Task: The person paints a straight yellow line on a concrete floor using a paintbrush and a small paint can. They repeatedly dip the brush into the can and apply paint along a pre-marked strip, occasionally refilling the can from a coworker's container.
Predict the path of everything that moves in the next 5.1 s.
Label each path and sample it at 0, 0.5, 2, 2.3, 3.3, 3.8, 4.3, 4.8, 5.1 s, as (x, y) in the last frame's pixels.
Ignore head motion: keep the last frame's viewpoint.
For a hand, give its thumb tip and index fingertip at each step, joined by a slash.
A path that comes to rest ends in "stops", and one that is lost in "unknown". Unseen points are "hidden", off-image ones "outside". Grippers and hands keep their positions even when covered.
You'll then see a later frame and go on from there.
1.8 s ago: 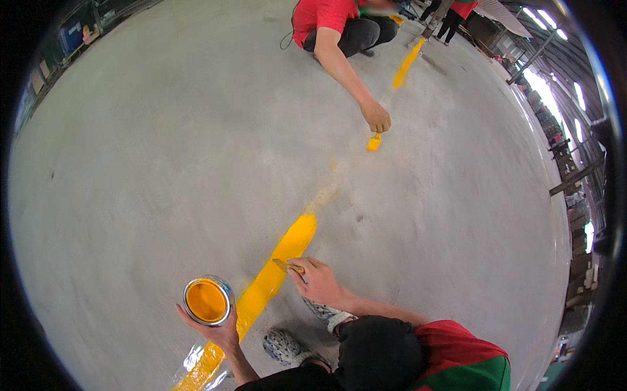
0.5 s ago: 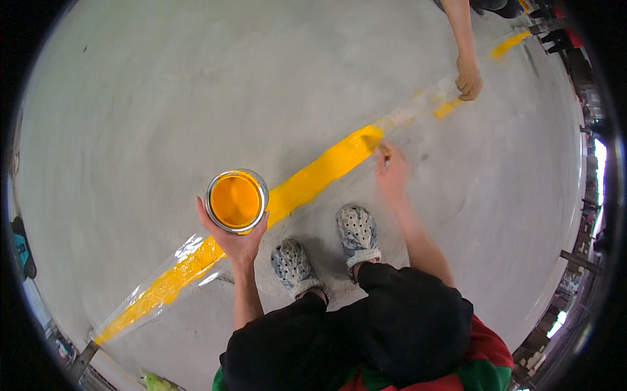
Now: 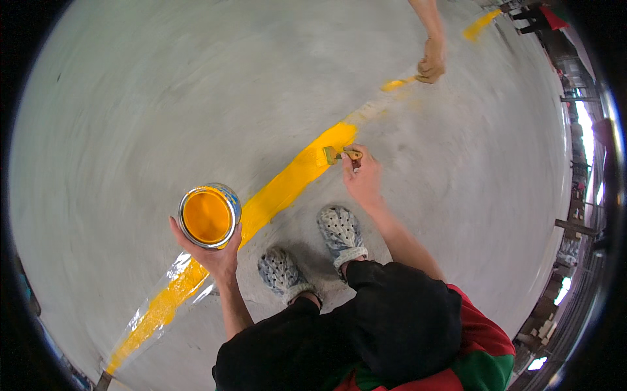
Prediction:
wooden-handled paintbrush with green stains: (339, 154) (346, 162) (302, 203) stops
left hand: (237, 225)/(172, 218) (237, 225)/(173, 216) (233, 233)/(168, 229) stops
right hand: (340, 156)/(347, 149) (361, 143)/(375, 129) (323, 182)/(318, 179) stops

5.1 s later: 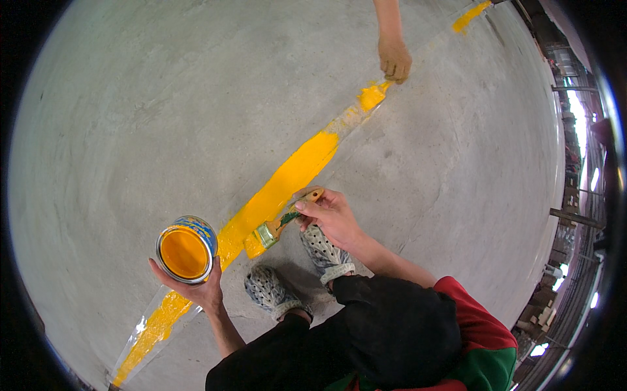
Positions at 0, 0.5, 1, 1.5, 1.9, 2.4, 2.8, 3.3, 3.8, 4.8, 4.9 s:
blue can of yellow paint: (187, 250) (186, 249) (200, 248) (257, 219) (290, 184) (253, 202) (241, 227) (261, 200) (267, 192) (268, 188) (270, 187)
wooden-handled paintbrush with green stains: (281, 224) (280, 224) (339, 156) (270, 216) (347, 154) (353, 129) (321, 160) (357, 125) (384, 103) (371, 114) (369, 115)
right hand: (301, 205)/(296, 196) (301, 204)/(296, 196) (366, 151)/(364, 143) (283, 219)/(279, 199) (382, 141)/(377, 130) (372, 121)/(371, 115) (333, 169)/(329, 158) (374, 119)/(373, 115) (392, 104)/(393, 100) (380, 117)/(382, 109) (379, 117)/(380, 109)

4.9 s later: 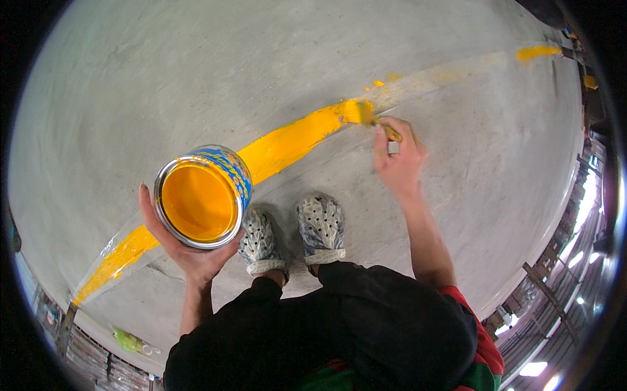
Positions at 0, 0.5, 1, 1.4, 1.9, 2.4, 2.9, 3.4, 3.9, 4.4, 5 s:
blue can of yellow paint: (202, 197) (198, 198) (202, 200) (201, 197) (201, 199) (205, 198) (222, 193) (287, 169) (274, 161) (250, 183) (248, 186)
wooden-handled paintbrush with green stains: (375, 121) (372, 128) (392, 117) (377, 122) (412, 107) (403, 101) (397, 112) (318, 179) (380, 122) (395, 114) (393, 113)
left hand: (239, 233)/(140, 190) (235, 231)/(138, 192) (238, 230)/(142, 191) (236, 228)/(141, 190) (238, 231)/(142, 189) (242, 229)/(144, 190) (258, 230)/(167, 176) (299, 203)/(252, 141) (287, 187)/(242, 132) (278, 212)/(204, 162) (279, 219)/(199, 164)
right hand: (387, 128)/(393, 120) (380, 133)/(385, 124) (385, 133)/(389, 123) (389, 128)/(392, 120) (414, 115)/(418, 108) (427, 102)/(430, 97) (410, 124)/(414, 116) (341, 188)/(344, 170) (406, 122)/(408, 115) (400, 122)/(404, 115) (397, 118)/(402, 111)

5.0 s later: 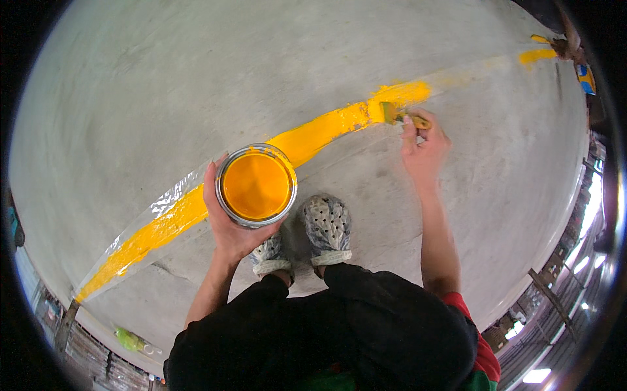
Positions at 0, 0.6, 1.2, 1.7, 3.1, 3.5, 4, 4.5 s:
wooden-handled paintbrush with green stains: (399, 115) (394, 119) (391, 115) (408, 116) (369, 132) (382, 125) (385, 121) (373, 125)
right hand: (403, 120)/(407, 114) (407, 122)/(411, 115) (406, 115)/(412, 109) (408, 115)/(416, 110) (378, 137)/(385, 127) (387, 129)/(392, 122) (393, 125)/(397, 117) (393, 124)/(396, 116)

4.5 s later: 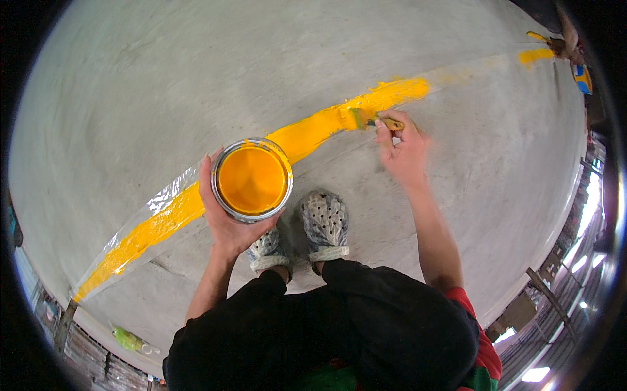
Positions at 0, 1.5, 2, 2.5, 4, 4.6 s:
blue can of yellow paint: (252, 179) (248, 180) (248, 180) (243, 180) (230, 177) (223, 176)
wooden-handled paintbrush with green stains: (370, 120) (397, 114) (381, 123) (382, 125) (310, 166) (331, 159)
left hand: (279, 212)/(205, 158) (280, 213)/(200, 159) (279, 213)/(198, 158) (275, 212)/(196, 160) (268, 210)/(178, 162) (260, 206)/(172, 164)
right hand: (391, 119)/(393, 111) (409, 117)/(414, 110) (378, 135)/(381, 127) (385, 132)/(386, 123) (326, 175)/(326, 164) (337, 166)/(348, 157)

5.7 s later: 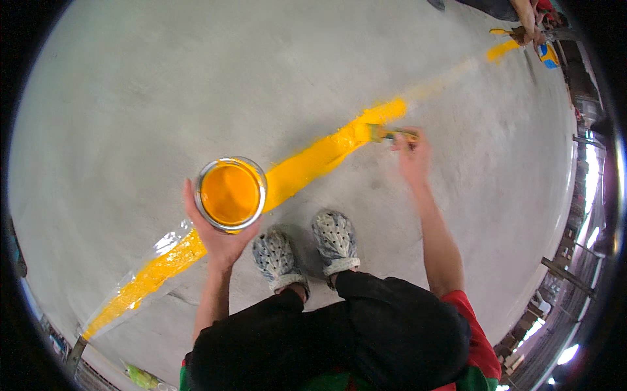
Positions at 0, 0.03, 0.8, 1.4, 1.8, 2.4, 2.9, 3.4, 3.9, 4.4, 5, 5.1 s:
blue can of yellow paint: (231, 194) (232, 194) (255, 112) outside outside (279, 23) (402, 122) (387, 138) (344, 157) (321, 176) (339, 159) (349, 151)
wooden-handled paintbrush with green stains: (389, 134) (398, 133) (431, 129) hidden hidden (428, 108) (472, 105) (432, 113) (428, 98) (391, 114) (387, 131) (419, 105)
left hand: (259, 220)/(188, 185) (260, 222)/(190, 185) (268, 152)/(216, 101) (249, 14)/(155, 10) outside (328, 39)/(197, 19) (412, 157)/(373, 98) (396, 162)/(361, 119) (367, 173)/(308, 152) (349, 187)/(275, 184) (365, 180)/(296, 159) (372, 175)/(310, 144)
right hand: (400, 137)/(402, 132) (406, 135)/(408, 130) (435, 128)/(436, 99) (415, 114)/(403, 97) (403, 125)/(391, 112) (437, 104)/(427, 98) (498, 108)/(498, 91) (459, 104)/(454, 95) (430, 102)/(430, 96) (401, 113)/(401, 108) (395, 134)/(396, 126) (422, 110)/(424, 105)

